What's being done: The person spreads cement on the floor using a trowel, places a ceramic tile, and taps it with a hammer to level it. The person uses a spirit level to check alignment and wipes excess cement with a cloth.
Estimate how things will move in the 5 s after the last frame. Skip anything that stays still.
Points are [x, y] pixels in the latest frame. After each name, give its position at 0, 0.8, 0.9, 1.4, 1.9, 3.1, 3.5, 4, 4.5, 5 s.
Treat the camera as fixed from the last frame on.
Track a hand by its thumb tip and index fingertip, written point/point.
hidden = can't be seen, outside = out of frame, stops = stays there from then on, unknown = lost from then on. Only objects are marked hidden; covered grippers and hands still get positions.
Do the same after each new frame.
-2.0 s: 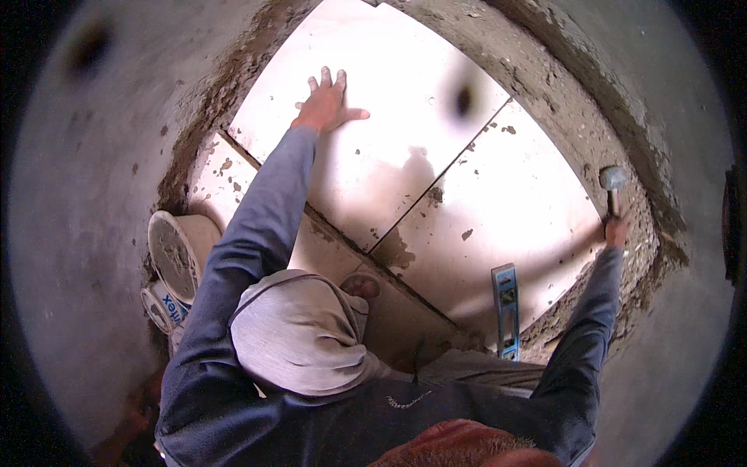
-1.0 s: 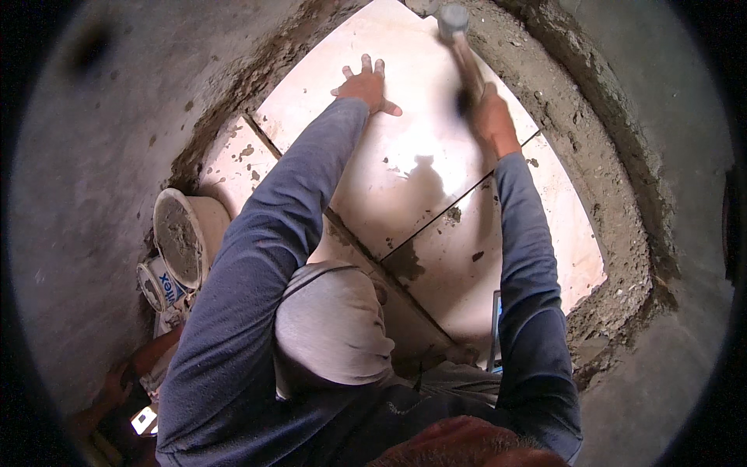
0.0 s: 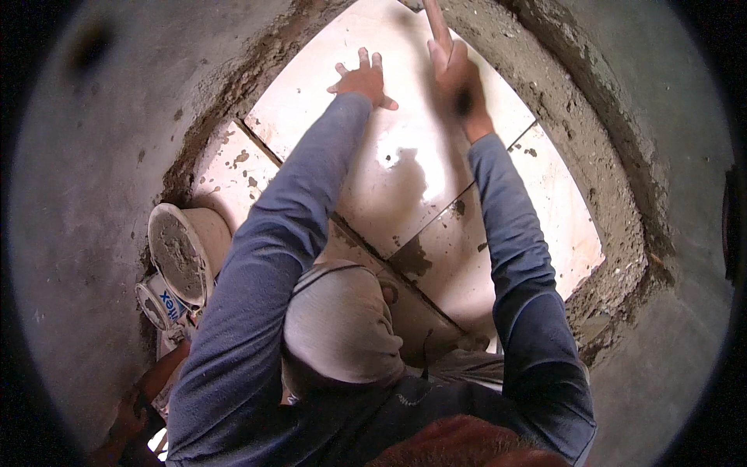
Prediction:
rubber mallet with wooden handle: [437, 19] [409, 18] [437, 33] [534, 133] [485, 210] [550, 64] [426, 15] [423, 5] [417, 20] [405, 7]
left hand: [396, 106]/[376, 53] [388, 106]/[375, 55] [390, 106]/[376, 55] [393, 123]/[381, 74] [372, 179]/[374, 130] [362, 126]/[341, 74] [364, 116]/[344, 61] stops
right hand: [432, 50]/[447, 53] [415, 54]/[432, 60] [438, 70]/[453, 79] [527, 139]/[529, 151] [474, 221]/[486, 202] [516, 121]/[516, 128] [429, 59]/[444, 63] [420, 48]/[441, 51] [421, 52]/[443, 55] [398, 39]/[420, 41]

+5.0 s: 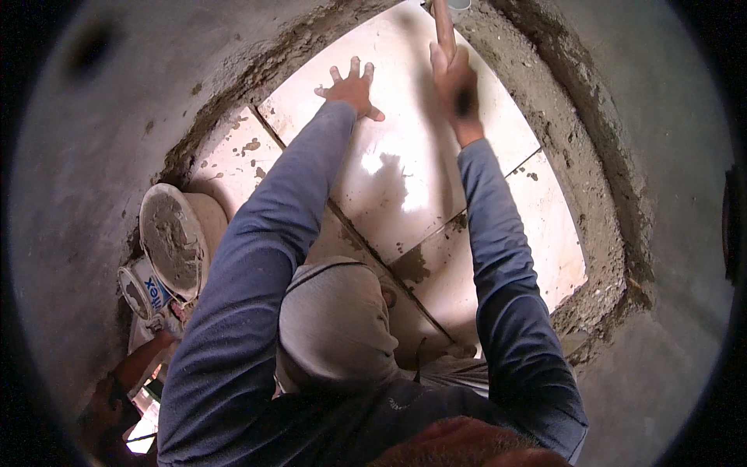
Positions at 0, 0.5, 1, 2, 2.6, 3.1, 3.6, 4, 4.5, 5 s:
rubber mallet with wooden handle: [442, 23] [424, 30] [423, 52] [331, 96] [444, 182] [457, 201] [452, 197] [525, 171] [484, 85] [423, 30]
right hand: [432, 53]/[448, 58] [424, 63]/[441, 71] [429, 66]/[446, 72] [355, 118]/[372, 109] [444, 163]/[456, 147] [464, 242]/[478, 231] [461, 244]/[474, 236] [505, 212]/[511, 210] [484, 128]/[496, 131] [431, 80]/[443, 83]

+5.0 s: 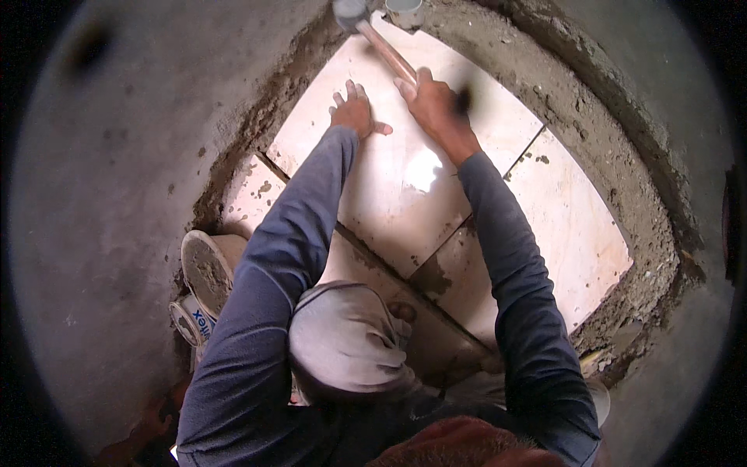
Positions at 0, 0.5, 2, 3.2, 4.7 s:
rubber mallet with wooden handle: [381, 44] [396, 66] [364, 121] [509, 90] [395, 41]
left hand: [390, 134]/[355, 83] [393, 134]/[358, 85] [361, 182]/[318, 146] [389, 143]/[357, 94] [392, 145]/[360, 95]
right hand: [403, 90]/[420, 88] [404, 86]/[424, 84] [373, 139]/[394, 137] [507, 135]/[517, 144] [395, 63]/[414, 63]

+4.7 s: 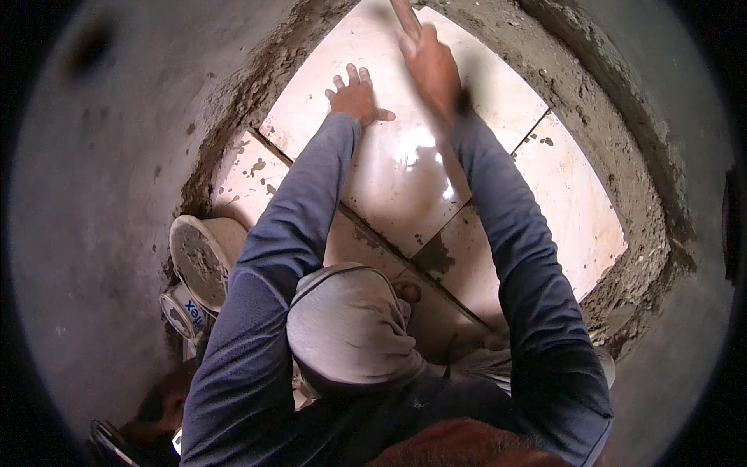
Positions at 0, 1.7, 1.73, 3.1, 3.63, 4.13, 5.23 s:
rubber mallet with wooden handle: [404, 14] [424, 27] [428, 39] [478, 184] [431, 186] [409, 170] [550, 106]
left hand: [393, 120]/[360, 68] [383, 121]/[354, 72] [382, 120]/[354, 71] [363, 168]/[346, 116] [345, 191]/[333, 139] [344, 187]/[334, 138] [375, 142]/[341, 98]
right hand: [404, 36]/[421, 38] [434, 67]/[449, 67] [435, 69]/[451, 69] [473, 198]/[487, 190] [450, 221]/[465, 208] [445, 223]/[460, 211] [536, 161]/[538, 172]

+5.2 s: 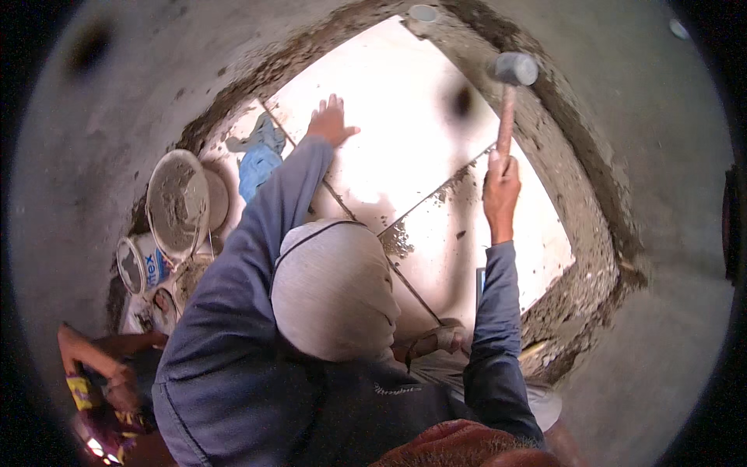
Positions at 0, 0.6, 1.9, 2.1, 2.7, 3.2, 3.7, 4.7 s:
rubber mallet with wooden handle: [507, 114] [401, 31] [402, 30] [396, 45] [411, 62] [439, 90] [409, 154] [383, 158]
left hand: [360, 138]/[340, 97] [354, 121]/[339, 77] [355, 121]/[339, 78] [354, 120]/[338, 78] [354, 121]/[338, 78] [352, 114]/[337, 78] [331, 169]/[324, 117] [325, 166]/[322, 117]
right hand: [492, 153]/[494, 166] [398, 67]/[414, 68] [401, 69]/[415, 71] [397, 76]/[413, 78] [411, 95]/[425, 96] [428, 135]/[443, 139] [417, 178]/[431, 177] [395, 210]/[410, 208]

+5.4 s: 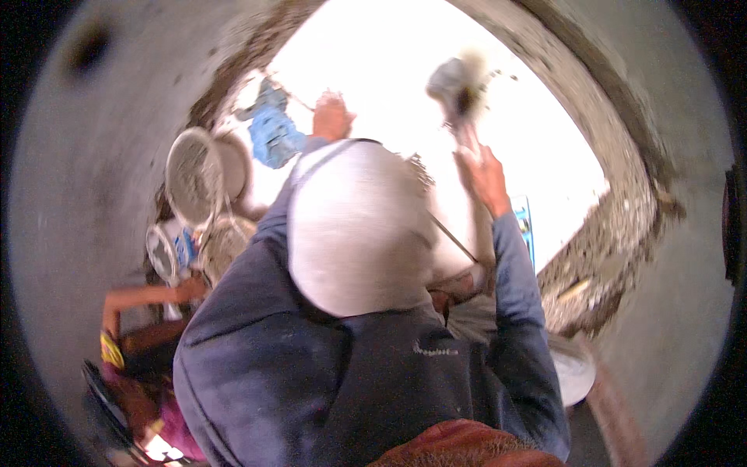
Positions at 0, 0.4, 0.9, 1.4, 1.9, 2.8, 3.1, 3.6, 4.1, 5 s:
rubber mallet with wooden handle: [462, 117] [486, 113] [576, 164] [591, 190] [584, 177] [580, 173] [582, 172] [590, 186] [590, 254] [586, 208]
blue cloth: [272, 126] [272, 126] [273, 130] [311, 22] [526, 111] [400, 61] [290, 64] [275, 135] [267, 235] [310, 193]
blue spirit level: [525, 231] [525, 231] [525, 231] [525, 231] [525, 231] [525, 231] [525, 231] [525, 231] [525, 231] [487, 66]
left hand: [355, 115]/[337, 90] [336, 68]/[297, 63] [306, 138]/[266, 120] [341, 18]/[329, 4] [509, 132]/[521, 121] [380, 68]/[378, 46] [302, 75]/[288, 70] [420, 183]/[419, 180] [317, 242]/[304, 235] [473, 147]/[464, 115]
right hand: [464, 153]/[471, 151] [488, 152]/[490, 166] [562, 180]/[556, 194] [573, 201]/[563, 204] [567, 190]/[561, 200] [564, 190]/[563, 201] [565, 189]/[566, 199] [575, 201]/[574, 213] [551, 282]/[565, 274] outside/[501, 10]

